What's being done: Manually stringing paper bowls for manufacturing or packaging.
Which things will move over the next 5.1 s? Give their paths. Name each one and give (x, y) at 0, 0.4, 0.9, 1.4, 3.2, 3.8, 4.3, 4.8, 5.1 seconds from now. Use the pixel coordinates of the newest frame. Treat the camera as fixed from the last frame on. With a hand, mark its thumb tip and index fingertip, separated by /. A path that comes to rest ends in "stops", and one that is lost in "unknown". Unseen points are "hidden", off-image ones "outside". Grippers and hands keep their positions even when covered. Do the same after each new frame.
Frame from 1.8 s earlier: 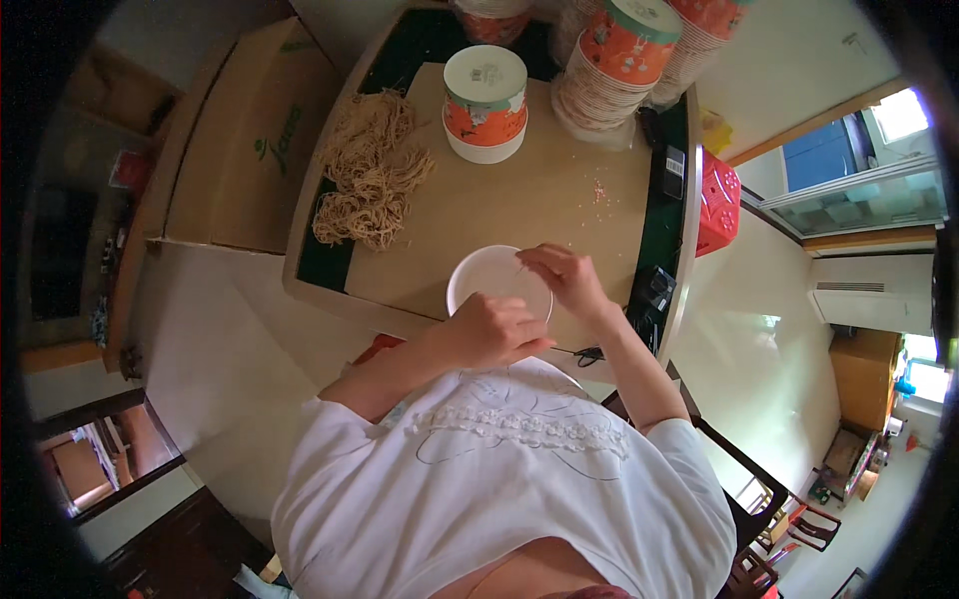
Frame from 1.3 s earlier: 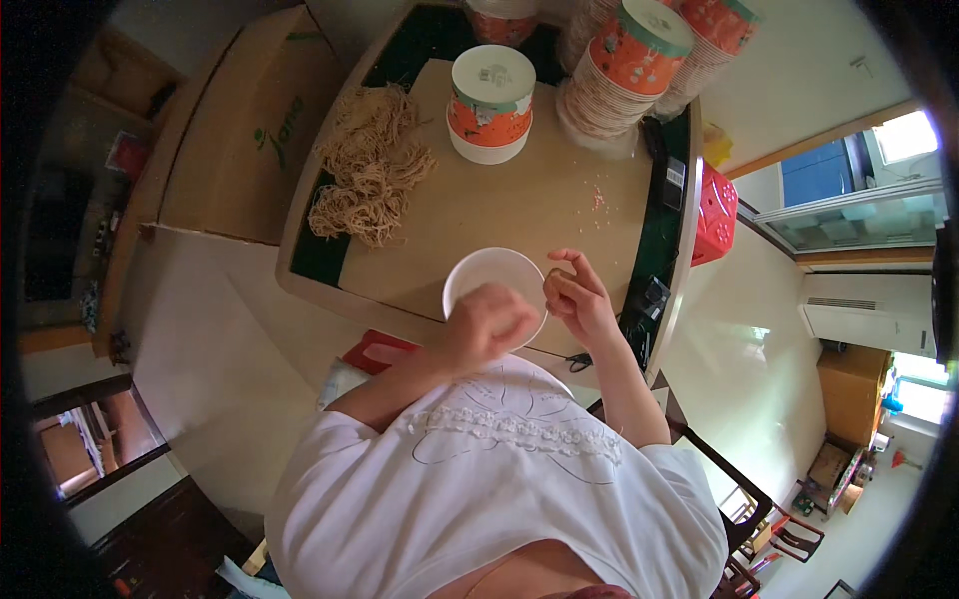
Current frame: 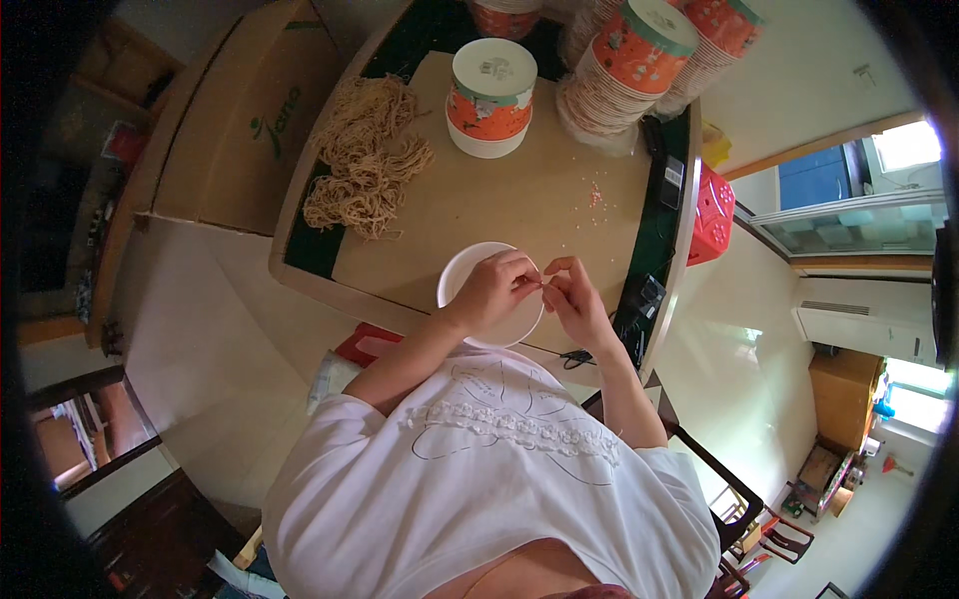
orange printed paper bowl: (489, 294) (489, 294) (490, 294) (478, 289) (485, 257) (507, 281) (495, 283) (487, 269) (487, 264)
piece of tan twine: (544, 280) (540, 279) (538, 264) (531, 271) (529, 284) (541, 279) (536, 297) (525, 296) (520, 294)
left hand: (533, 288)/(537, 275) (532, 278)/(531, 277) (535, 259)/(528, 274) (523, 277)/(516, 271) (523, 281)/(525, 277) (527, 269)/(526, 270) (524, 275)/(521, 276) (508, 272)/(509, 274) (504, 266)/(506, 269)
right hand: (548, 288)/(549, 274) (545, 285)/(547, 279) (544, 270)/(545, 269) (535, 273)/(533, 272) (535, 282)/(535, 280) (565, 288)/(564, 280) (553, 308)/(552, 303) (539, 295)/(537, 297) (525, 303)/(522, 301)

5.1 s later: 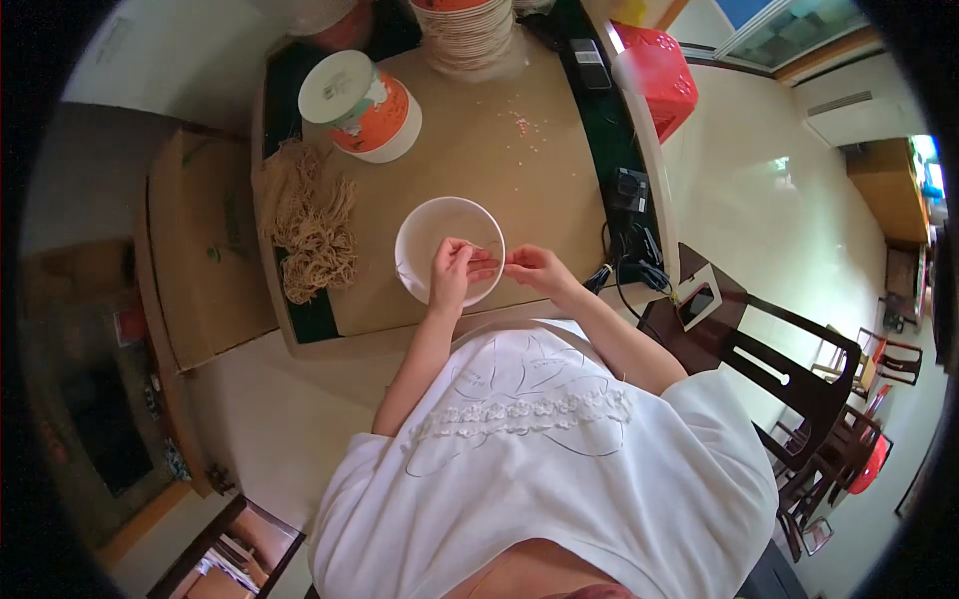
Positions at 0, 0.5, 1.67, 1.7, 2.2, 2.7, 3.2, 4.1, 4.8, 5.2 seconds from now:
orange printed paper bowl: (450, 252) (447, 252) (458, 256) (457, 255) (460, 254) (455, 242) (450, 243) (436, 244) (438, 225) (442, 221)
piece of tan twine: (496, 261) (493, 262) (493, 252) (494, 252) (484, 235) (477, 229) (481, 238) (468, 226) (476, 234) (478, 229)
left hand: (465, 245)/(469, 246) (465, 250)/(469, 249) (485, 241)/(488, 241) (487, 242)/(491, 242) (483, 236)/(482, 237) (469, 230)/(468, 230) (495, 252)/(492, 244) (486, 234)/(471, 225) (486, 247)/(480, 243) (487, 240)/(480, 236)
right hand: (506, 267)/(504, 265) (501, 262)/(502, 261) (498, 266)/(496, 259) (499, 266)/(496, 259) (501, 241)/(485, 231) (487, 234)/(489, 230) (485, 224)/(484, 223) (474, 228)/(475, 223) (485, 232)/(483, 228) (485, 231)/(482, 226)

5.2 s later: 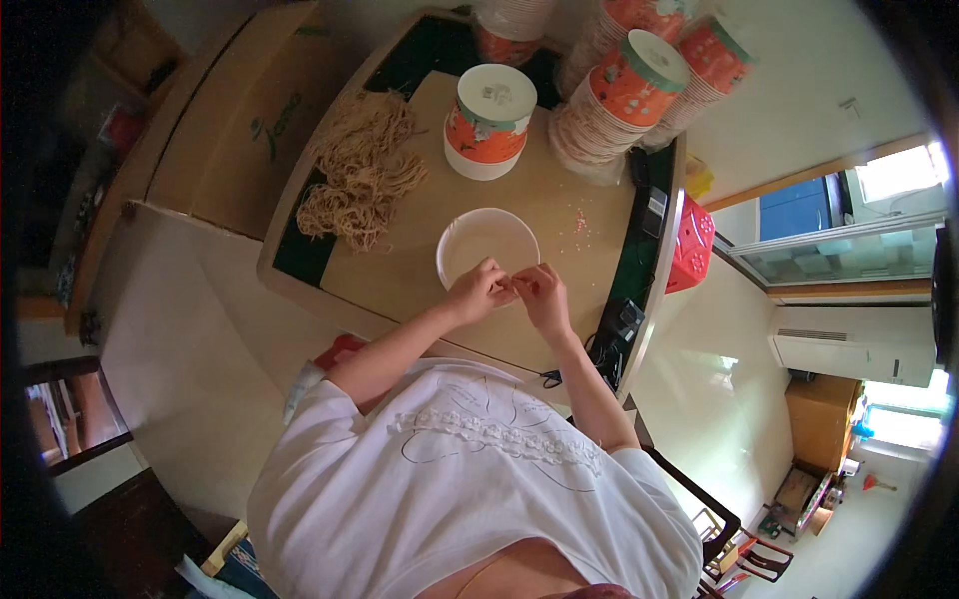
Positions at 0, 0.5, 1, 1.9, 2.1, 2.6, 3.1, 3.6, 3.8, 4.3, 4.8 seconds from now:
orange printed paper bowl: (487, 255) (464, 271) (462, 273) (462, 274) (461, 273) (462, 274) (461, 274) (460, 274) (461, 274) (462, 277) (457, 287)
piece of tan twine: (511, 280) (505, 285) (498, 284) (501, 285) (502, 285) (502, 284) (500, 281) (495, 280) (500, 279) (495, 283) (490, 288)
left hand: (511, 293)/(506, 286) (501, 281)/(503, 287) (496, 287)/(500, 288) (496, 288)/(499, 291) (497, 287)/(500, 290) (497, 286)/(500, 289) (495, 284)/(497, 285) (487, 273)/(487, 276) (492, 273)/(493, 273) (488, 275)/(484, 280) (483, 286)/(481, 286)

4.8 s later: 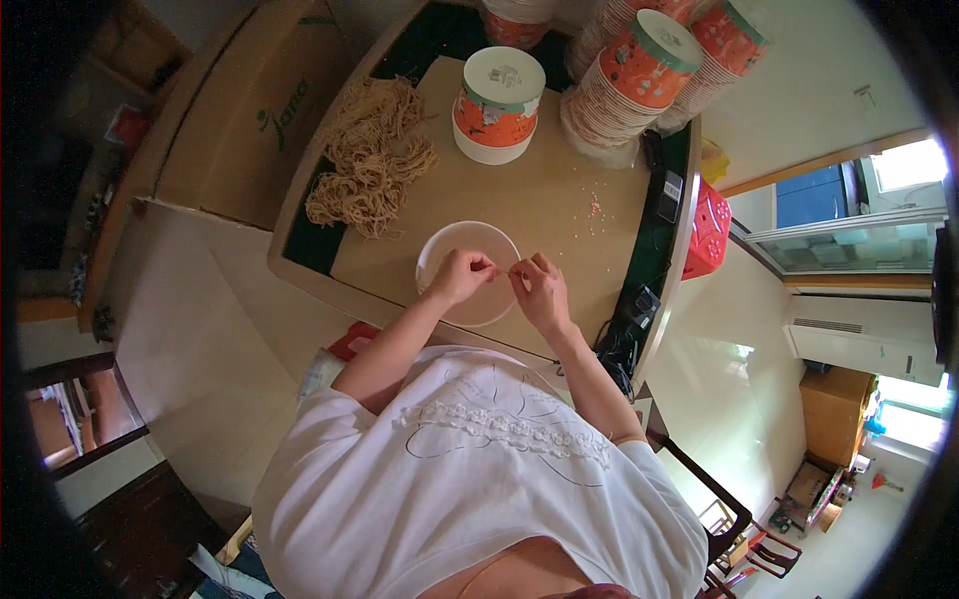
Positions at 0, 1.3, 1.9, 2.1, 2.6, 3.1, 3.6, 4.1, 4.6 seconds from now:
orange printed paper bowl: (469, 273) (473, 301) (666, 95) (745, 22) (659, 45) (654, 49) stops
orange printed paper bowl: (499, 96) (499, 96) (499, 96) (499, 96) (499, 96) (499, 96) (504, 100) (508, 87) (542, 228)
orange printed paper bowl: hidden hidden hidden hidden hidden hidden hidden (496, 149) (542, 140)
orange printed paper bowl: hidden hidden hidden hidden hidden hidden hidden (498, 145) (540, 179)
piece of tan twine: (502, 274) (526, 283) (695, 134) hidden hidden hidden hidden hidden hidden
left hand: (494, 272)/(493, 272) (523, 291)/(515, 297) (649, 137)/(640, 136) (660, 33)/(652, 28) (597, 53)/(597, 50) (513, 44)/(506, 33) (456, 86)/(457, 95) (462, 71)/(466, 84) (450, 141)/(448, 135)
right hand: (514, 277)/(515, 273) (517, 280)/(515, 274) (703, 149)/(713, 115) (766, 83)/(801, 63) (682, 100)/(700, 69) (677, 60)/(677, 41) (540, 96)/(528, 110) (563, 83)/(545, 95) (633, 174)/(620, 158)

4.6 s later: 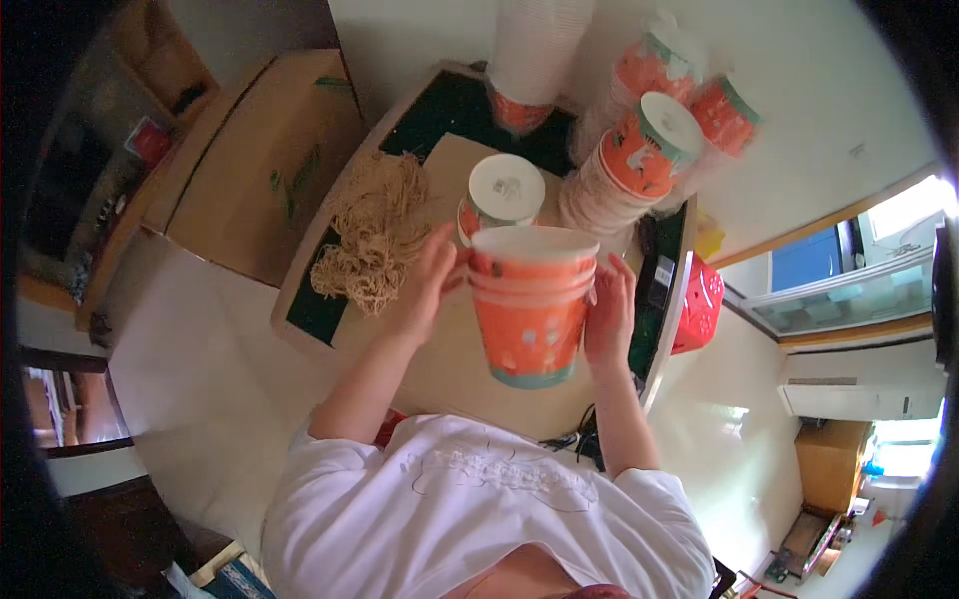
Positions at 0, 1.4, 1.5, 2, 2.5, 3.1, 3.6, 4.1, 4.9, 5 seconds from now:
orange printed paper bowl: (530, 329) (508, 385) (512, 395) (514, 389) (505, 381) stops
orange printed paper bowl: (535, 249) (412, 300) (432, 304) (447, 291) stops
orange printed paper bowl: (532, 282) (510, 376) (515, 388) (526, 383) (606, 301) (548, 284) stops
piece of tan twine: hidden hidden hidden hidden hidden (335, 291) (473, 309) (560, 383) (599, 397) (656, 393)
left hand: (449, 244)/(449, 231) (376, 306)/(373, 291) (388, 304)/(385, 290) (368, 275)/(366, 274) (403, 308)/(404, 301) (321, 267)/(320, 266) (430, 301)/(436, 263) (547, 379)/(545, 335) (569, 373)/(573, 359) (560, 398)/(560, 376)
right hand: (621, 278)/(611, 259) (550, 354)/(554, 348) (551, 361)/(552, 355) (572, 366)/(571, 350) (644, 316)/(651, 300) (590, 296)/(599, 281) (505, 336)/(532, 265) (568, 378)/(573, 369) (623, 380)/(627, 372) (734, 382)/(736, 373)

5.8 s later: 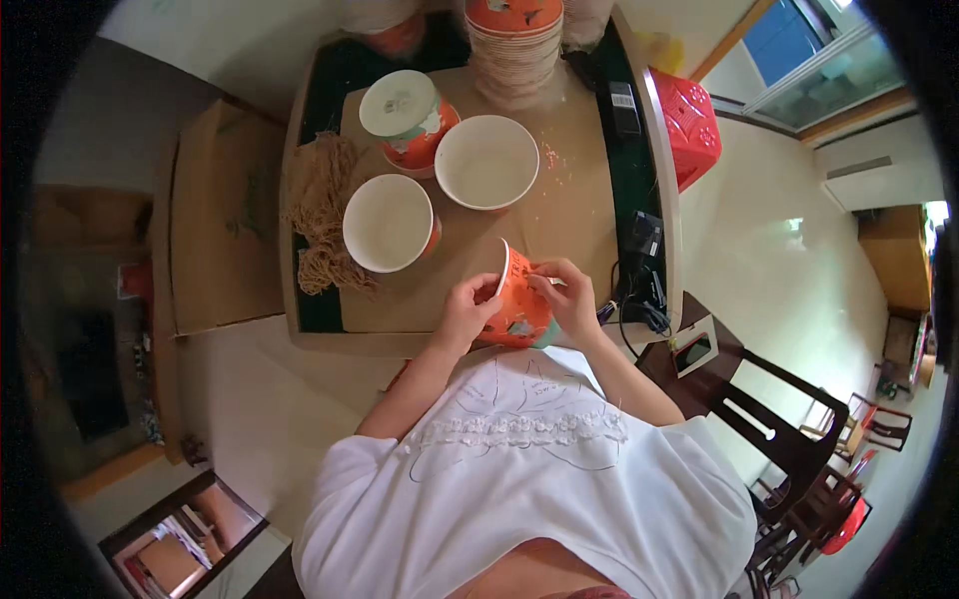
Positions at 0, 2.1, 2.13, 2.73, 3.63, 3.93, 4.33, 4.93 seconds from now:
orange printed paper bowl: (518, 302) (491, 304) (491, 305) (498, 298) (495, 283) (503, 283) (500, 283) (511, 281)
piece of tan twine: (536, 273) (525, 231) (524, 231) (524, 231) (529, 227) stops
left hand: (500, 297)/(505, 280) (467, 300)/(472, 285) (468, 299)/(473, 284) (483, 318)/(483, 292) (486, 311)/(485, 281) (477, 317)/(479, 288) (481, 318)/(485, 281) (504, 314)/(510, 273)
right hand: (535, 278)/(534, 272) (518, 322)/(510, 309) (519, 320)/(510, 305) (522, 312)/(518, 298) (516, 318)/(517, 308) (509, 332)/(510, 320) (516, 317)/(518, 307) (528, 305)/(529, 299)

